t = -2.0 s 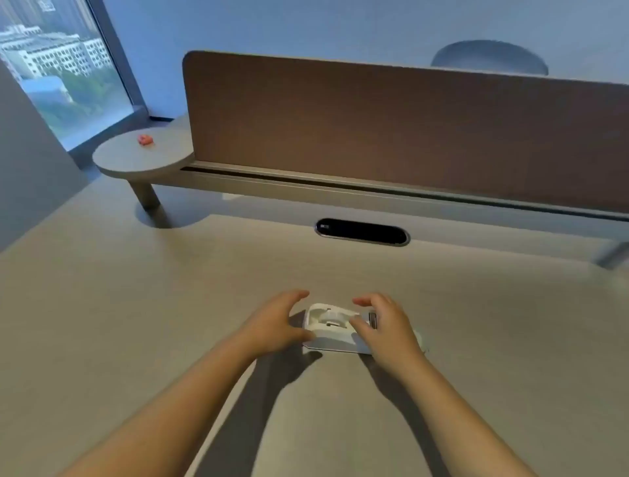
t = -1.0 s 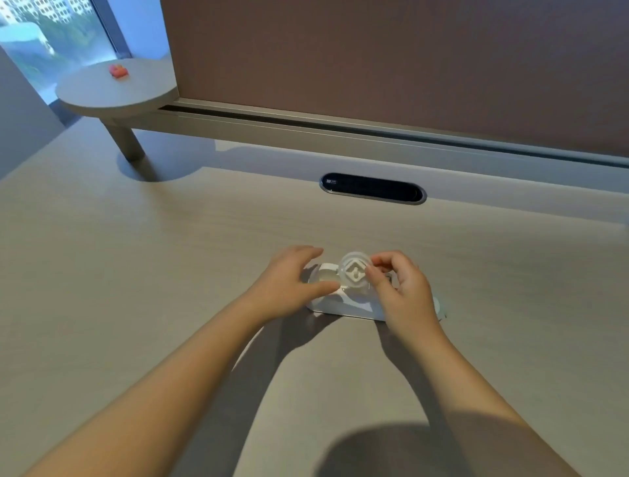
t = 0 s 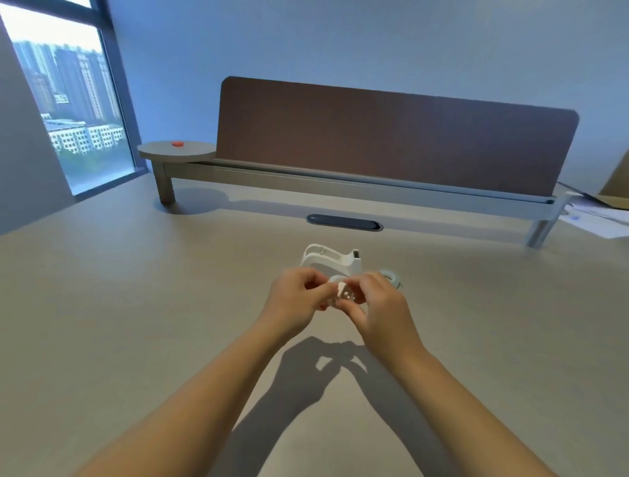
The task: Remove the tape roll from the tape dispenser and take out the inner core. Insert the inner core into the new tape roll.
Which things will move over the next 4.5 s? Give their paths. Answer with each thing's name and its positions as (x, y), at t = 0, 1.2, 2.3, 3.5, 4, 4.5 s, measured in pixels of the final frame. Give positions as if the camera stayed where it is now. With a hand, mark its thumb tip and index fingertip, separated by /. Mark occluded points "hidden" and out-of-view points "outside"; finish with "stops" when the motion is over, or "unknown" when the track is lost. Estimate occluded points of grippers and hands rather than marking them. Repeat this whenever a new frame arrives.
empty white tape roll ring: (336, 288) hidden (331, 304) stops
white square inner core: (344, 291) (414, 293) (411, 292) (389, 299) (391, 301) (390, 292)
full clear tape roll: (389, 278) (389, 278) (387, 298) (378, 297) (378, 297) (380, 289)
left hand: (339, 279)/(342, 290) (358, 279)/(358, 276) (382, 287)/(395, 293) (377, 291)/(390, 300) (380, 290)/(388, 300) (380, 287)/(395, 289)
right hand: (330, 294)/(337, 280) (408, 293)/(410, 287) (403, 291)/(407, 283) (382, 300)/(381, 293) (383, 299)/(382, 294) (383, 290)/(388, 286)

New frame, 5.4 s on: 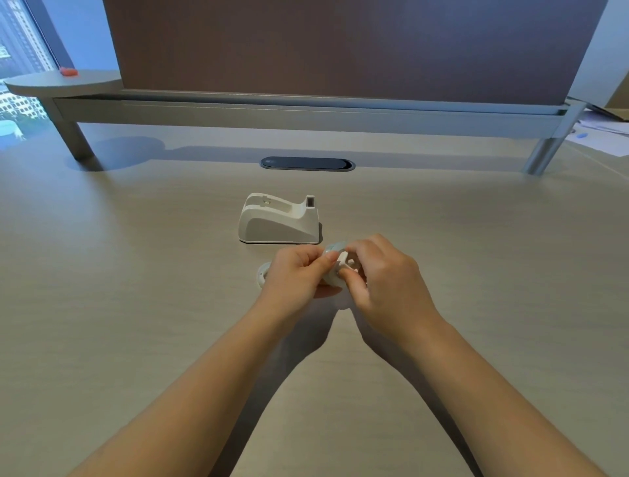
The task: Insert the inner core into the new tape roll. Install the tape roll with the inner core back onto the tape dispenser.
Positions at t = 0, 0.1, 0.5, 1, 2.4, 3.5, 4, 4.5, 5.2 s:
white square inner core: (346, 262) (348, 261) (342, 262) (347, 257) (332, 256) (269, 190) (265, 197) (270, 206) (272, 206)
full clear tape roll: (337, 263) (338, 262) (340, 261) (347, 256) (331, 256) (268, 187) (265, 192) (271, 200) (273, 201)
left hand: (337, 251)/(350, 262) (340, 249)/(352, 262) (335, 245)/(355, 258) (339, 240)/(359, 238) (332, 243)/(319, 219) (263, 174)/(276, 169) (259, 180)/(263, 175) (263, 195)/(267, 186) (264, 191)/(272, 184)
right hand: (341, 265)/(345, 262) (344, 263)/(345, 262) (345, 262)/(339, 251) (345, 248)/(345, 249) (342, 250)/(340, 257) (276, 185)/(268, 177) (280, 212)/(289, 192) (279, 212)/(286, 196) (281, 212)/(285, 196)

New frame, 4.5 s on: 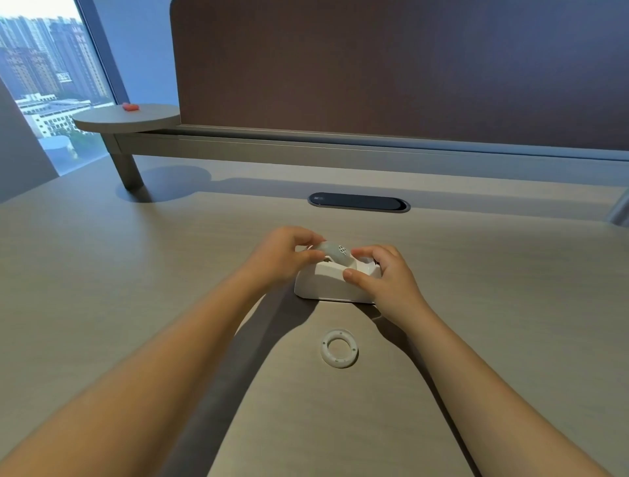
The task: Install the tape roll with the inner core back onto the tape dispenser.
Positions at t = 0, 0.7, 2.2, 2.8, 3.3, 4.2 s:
left hand: (325, 247)/(327, 235) (326, 243)/(332, 233) (320, 254)/(309, 234) (329, 258)/(310, 232) (344, 265)/(323, 231) (347, 270)/(328, 236)
right hand: (341, 267)/(347, 247) (343, 266)/(346, 246) (365, 245)/(352, 239) (347, 229)/(366, 248) (372, 243)/(389, 257) (375, 265)/(381, 284)

